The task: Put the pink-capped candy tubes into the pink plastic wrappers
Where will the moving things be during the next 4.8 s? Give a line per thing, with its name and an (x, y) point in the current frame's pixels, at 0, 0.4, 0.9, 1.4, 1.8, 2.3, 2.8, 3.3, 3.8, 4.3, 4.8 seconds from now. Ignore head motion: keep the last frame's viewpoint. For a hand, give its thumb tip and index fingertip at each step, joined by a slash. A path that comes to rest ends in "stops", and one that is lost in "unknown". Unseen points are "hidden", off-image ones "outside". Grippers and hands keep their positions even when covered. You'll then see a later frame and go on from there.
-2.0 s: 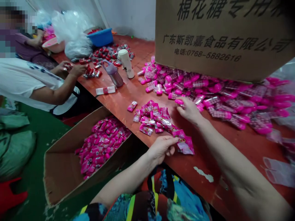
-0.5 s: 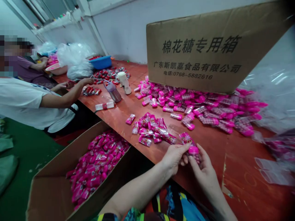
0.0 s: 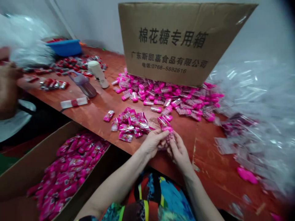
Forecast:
pink-capped candy tube: (169, 133) (168, 134) (166, 136) (165, 137) (166, 136) (163, 136) (116, 111) stops
pink plastic wrapper: (164, 123) (160, 122) (160, 124) (161, 130) (165, 135) (162, 133) (116, 111) stops
pink plastic wrapper: hidden hidden hidden hidden hidden hidden hidden (173, 136) (169, 129) (165, 121) (161, 118)
left hand: (172, 131)/(169, 137) (168, 125)/(166, 137) (167, 129)/(164, 138) (166, 132)/(166, 142) (172, 142)/(170, 151) (163, 132)/(162, 142) (156, 127)/(157, 133) (169, 138)/(163, 148) (171, 130)/(167, 139) (165, 119)/(162, 126) (164, 117)/(159, 123)
right hand: (171, 139)/(170, 129) (168, 138)/(171, 127) (167, 139)/(167, 128) (166, 142)/(167, 131) (169, 142)/(170, 131) (169, 141)/(170, 131) (165, 140)/(168, 143) (174, 138)/(173, 143) (171, 131)/(169, 136) (172, 113)/(171, 121) (174, 113)/(177, 107)

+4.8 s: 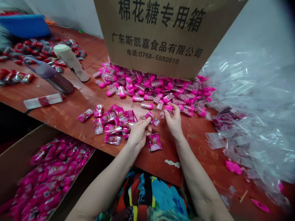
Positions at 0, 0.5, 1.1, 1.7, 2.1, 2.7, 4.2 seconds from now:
pink-capped candy tube: (169, 108) (165, 136) (164, 141) (161, 139) (157, 136) (102, 112) (102, 111)
pink plastic wrapper: (151, 118) (157, 127) (153, 129) (156, 128) (156, 133) (102, 112) (102, 111)
pink-capped candy tube: hidden (167, 118) (167, 118) (167, 118) (167, 118) (165, 114) (167, 142)
left hand: (154, 117)/(149, 124) (157, 124)/(154, 129) (165, 136)/(161, 143) (163, 134)/(160, 143) (161, 138)/(159, 150) (108, 110)/(113, 113) (164, 142)/(156, 149)
right hand: (165, 110)/(169, 104) (165, 135)/(167, 127) (163, 146)/(167, 131) (162, 144)/(163, 131) (160, 143)/(160, 130) (165, 113)/(167, 113) (160, 146)/(164, 139)

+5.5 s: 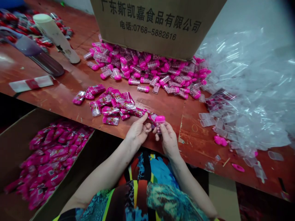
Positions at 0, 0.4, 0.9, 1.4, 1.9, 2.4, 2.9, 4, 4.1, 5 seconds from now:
pink-capped candy tube: (160, 123) (158, 124) (158, 124) (156, 125) (168, 119) (167, 120) (168, 121) (163, 126) (163, 125) (158, 127)
pink plastic wrapper: (152, 117) (152, 118) (150, 114) (150, 116) (153, 117) (156, 119) (157, 122) (152, 121) stops
left hand: (148, 114)/(146, 118) (149, 114)/(149, 119) (149, 113)/(148, 119) (148, 112)/(147, 118) (152, 119)/(149, 125) (153, 116)/(155, 122) (157, 117)/(156, 126) (152, 113)/(148, 123) (152, 113)/(148, 123) (154, 115)/(150, 125)
right hand: (161, 124)/(158, 124) (160, 124)/(158, 120) (159, 124)/(160, 119) (159, 125)/(158, 120) (163, 121)/(164, 119) (160, 123)/(165, 116) (160, 123)/(165, 118) (166, 126)/(165, 122) (164, 126)/(164, 122) (161, 127)/(160, 118)

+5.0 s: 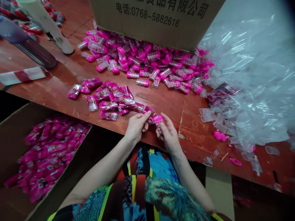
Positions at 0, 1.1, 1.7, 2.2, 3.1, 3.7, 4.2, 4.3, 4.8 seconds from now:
pink-capped candy tube: (158, 123) (156, 121) (124, 100) hidden hidden hidden hidden hidden hidden
pink plastic wrapper: (150, 114) (151, 114) (123, 99) hidden hidden hidden hidden hidden hidden
pink-capped candy tube: hidden hidden hidden hidden hidden (174, 86) (168, 111) (166, 116) (159, 121)
pink plastic wrapper: hidden hidden hidden (149, 115) (156, 113) (155, 110) (149, 106) (148, 107) (152, 110)
left hand: (154, 110)/(149, 121) (157, 115)/(155, 126) (121, 93)/(130, 103) (143, 108)/(145, 120) (159, 111)/(154, 119) (156, 107)/(151, 117) (149, 105)/(143, 112) (149, 106)/(143, 113) (152, 109)/(150, 117)
right hand: (161, 122)/(160, 113) (157, 124)/(159, 115) (160, 117)/(158, 111) (154, 120)/(150, 115) (165, 110)/(160, 107) (171, 89)/(171, 84) (168, 112)/(169, 102) (166, 116)/(166, 107) (158, 123)/(162, 111)

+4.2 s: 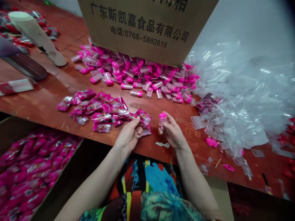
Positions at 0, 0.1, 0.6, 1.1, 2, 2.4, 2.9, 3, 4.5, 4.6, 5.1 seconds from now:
pink-capped candy tube: (162, 122) (160, 127) (154, 132) (152, 134) (151, 132) (147, 130) (149, 129) (146, 129) hidden hidden hidden
pink plastic wrapper: (143, 118) (142, 119) (147, 122) (146, 124) (150, 130) (146, 128) (148, 127) (145, 127) hidden hidden hidden
pink plastic wrapper: hidden hidden hidden hidden hidden hidden hidden hidden (159, 121) (158, 121) (156, 113)
left hand: (143, 117)/(138, 124) (143, 117)/(138, 125) (146, 120)/(144, 128) (153, 128)/(150, 135) (157, 138)/(153, 150) (153, 132)/(149, 144) (151, 128)/(147, 140) (145, 123)/(142, 134) (148, 125)/(142, 118) (153, 124)/(149, 121) (162, 114)/(155, 122)
right hand: (162, 123)/(162, 113) (160, 127)/(160, 117) (152, 135)/(156, 122) (149, 141)/(155, 124) (154, 139)/(150, 125) (152, 137)/(147, 130) (148, 136)/(147, 126) (148, 134)/(148, 124) (162, 122)/(163, 115) (160, 122)/(162, 115) (159, 116)/(157, 111)

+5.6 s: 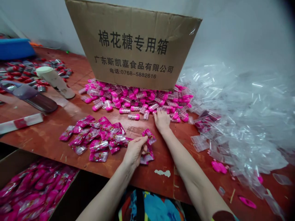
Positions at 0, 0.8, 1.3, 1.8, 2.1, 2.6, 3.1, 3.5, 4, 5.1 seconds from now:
pink-capped candy tube: (160, 111) (154, 152) (155, 155) (156, 156) (152, 160) (154, 159) (152, 159) (150, 159) (146, 157) hidden
pink plastic wrapper: (149, 136) (143, 145) (145, 151) (145, 155) (143, 152) (142, 149) (143, 148) (146, 150) (146, 155) hidden
left hand: (150, 136)/(146, 143) (143, 142)/(139, 148) (142, 146)/(141, 153) (142, 146)/(140, 157) (144, 148)/(143, 158) (152, 154)/(152, 165) (153, 152)/(151, 162) (153, 157)/(153, 168) (153, 168)/(147, 181) (93, 156)/(84, 146)
right hand: (155, 113)/(155, 114) (156, 152)/(158, 143) (155, 158)/(157, 147) (156, 159)/(158, 149) (152, 162)/(155, 152) (152, 165)/(156, 149) (152, 167)/(155, 151) (154, 162)/(153, 150) (150, 163)/(147, 154) (97, 154)/(93, 141)

